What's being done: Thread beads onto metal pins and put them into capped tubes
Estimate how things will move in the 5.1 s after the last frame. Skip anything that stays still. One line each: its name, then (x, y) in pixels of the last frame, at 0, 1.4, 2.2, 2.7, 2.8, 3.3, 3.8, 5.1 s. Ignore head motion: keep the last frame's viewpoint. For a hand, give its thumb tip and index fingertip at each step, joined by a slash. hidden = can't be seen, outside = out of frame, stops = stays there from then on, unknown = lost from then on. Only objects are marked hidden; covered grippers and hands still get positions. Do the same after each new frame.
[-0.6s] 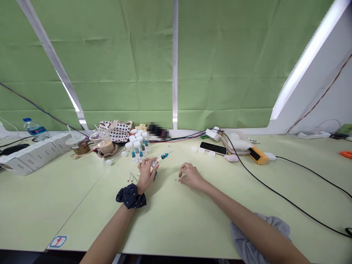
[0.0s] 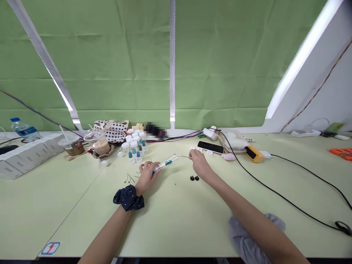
clear plastic tube: (166, 162) (169, 163) (172, 167) (171, 168) (171, 168) (159, 159) hidden (122, 154)
teal bead and pin assembly: (169, 162) (170, 164) (170, 169) (170, 169) (170, 169) (159, 161) hidden (126, 156)
white tube cap: (210, 153) (185, 156) (185, 161) (184, 160) (183, 160) (170, 150) hidden (120, 147)
left hand: (160, 170)/(161, 165) (162, 171)/(164, 166) (164, 173)/(168, 170) (165, 173)/(168, 170) (164, 173)/(167, 170) (153, 166)/(154, 159) unknown
right hand: (194, 159)/(189, 161) (184, 162)/(182, 154) (185, 166)/(180, 161) (185, 166)/(178, 159) (184, 167)/(178, 159) (180, 164)/(177, 147) (185, 161)/(184, 160) (185, 168)/(183, 169)

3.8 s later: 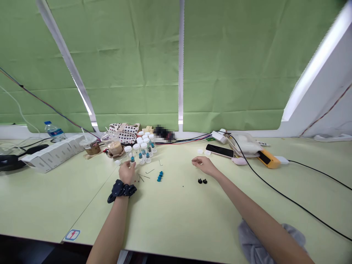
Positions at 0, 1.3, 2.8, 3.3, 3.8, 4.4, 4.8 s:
metal pin: (141, 178) (141, 178) (141, 178) (141, 178) (141, 178) (156, 181) (165, 185)
metal pin: (139, 179) (139, 179) (139, 179) (139, 179) (139, 179) (139, 179) (155, 187)
right hand: (193, 163)/(192, 162) (193, 170)/(191, 171) (192, 171)/(191, 171) (192, 171)/(191, 171) (192, 171)/(191, 171) (190, 169)/(188, 170) (170, 184)/(167, 175)

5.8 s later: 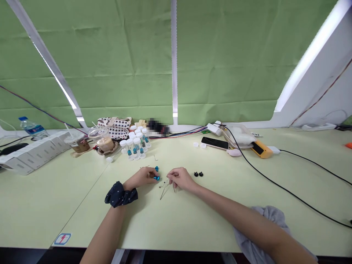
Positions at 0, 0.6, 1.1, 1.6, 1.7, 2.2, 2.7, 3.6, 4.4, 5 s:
small hex key: (155, 158) (155, 158) (155, 158) (155, 158) (155, 158) (155, 158) (155, 158) (155, 158) (160, 157) (181, 180)
teal bead: (157, 178) (163, 178) (164, 177) (163, 174) (162, 173) (165, 176) (167, 177) (163, 170) (145, 157) (146, 158)
metal pin: (173, 185) (172, 182) (174, 181) (178, 178) (176, 176) (169, 170) (170, 171) (162, 164) (142, 153) hidden
left hand: (158, 181)/(159, 177) (163, 182)/(165, 179) (164, 180)/(166, 179) (163, 177)/(164, 175) (163, 177)/(163, 174) (167, 180)/(166, 177) (170, 181)/(170, 178) (162, 171)/(165, 168) (143, 158)/(144, 154) (146, 159)/(146, 155)
right hand: (167, 175)/(168, 180) (167, 175)/(168, 179) (168, 175)/(168, 179) (172, 170)/(172, 174) (173, 166)/(172, 170) (174, 162)/(170, 165) (175, 162)/(170, 165) (167, 154)/(162, 157) (161, 158)/(161, 158) (183, 186)/(179, 180)

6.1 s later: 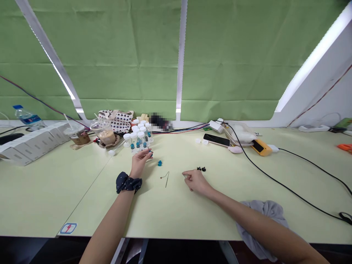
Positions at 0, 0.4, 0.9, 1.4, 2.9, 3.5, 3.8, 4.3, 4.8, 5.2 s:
small hex key: (184, 169) (184, 165) (183, 159) (185, 160) (186, 162) stops
teal bead: (151, 153) (151, 154) (175, 160) (179, 161) (181, 164) stops
metal pin: hidden (149, 148) (173, 154) (177, 154) (180, 157) (181, 158) stops
left hand: (151, 154)/(151, 150) (153, 154)/(152, 150) (174, 162)/(176, 156) (179, 163)/(180, 158) (182, 168)/(182, 164) (184, 168)/(183, 164) stops
right hand: (188, 180)/(182, 176) (187, 179)/(181, 177) (186, 161)/(179, 157) (187, 161)/(180, 158) (189, 161)/(187, 165) (188, 161)/(188, 167) (187, 162)/(186, 164) (188, 161)/(186, 166) (188, 162)/(186, 166) (185, 162)/(184, 167)

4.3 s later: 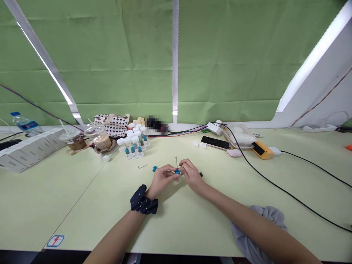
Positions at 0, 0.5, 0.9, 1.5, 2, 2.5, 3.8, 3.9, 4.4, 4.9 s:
small hex key: (181, 172) (181, 172) (181, 171) (180, 172) (181, 177) (178, 179) (185, 183) stops
teal bead: (178, 172) (178, 172) (177, 172) (174, 171) (175, 173) (168, 166) (173, 169) stops
metal pin: (177, 164) (177, 164) (178, 164) (176, 164) (179, 167) (169, 159) (167, 169) stops
left hand: (179, 177)/(178, 172) (179, 177)/(178, 172) (179, 176)/(178, 172) (177, 174)/(176, 171) (176, 176)/(179, 172) (170, 168)/(171, 165) (173, 172)/(173, 167) (173, 173)/(173, 168) stops
right hand: (182, 167)/(181, 173) (183, 168)/(181, 172) (180, 168)/(180, 173) (182, 170)/(181, 175) (181, 177)/(181, 179) (184, 180)/(183, 184) (180, 174)/(184, 172) (179, 175)/(182, 173) (180, 176)/(181, 172) (182, 170)/(182, 168)

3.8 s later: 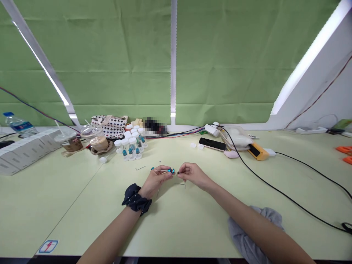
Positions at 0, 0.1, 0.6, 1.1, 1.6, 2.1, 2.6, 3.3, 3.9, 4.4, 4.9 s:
right hand: (178, 175)/(181, 174) (177, 177)/(179, 174) (178, 178)/(179, 174) (179, 172)/(180, 170) (180, 167)/(179, 177) (179, 170)/(178, 176) (178, 171)/(176, 179) (179, 169)/(174, 177) (180, 169)/(174, 169) (179, 170)/(174, 169) (178, 172)/(173, 171)

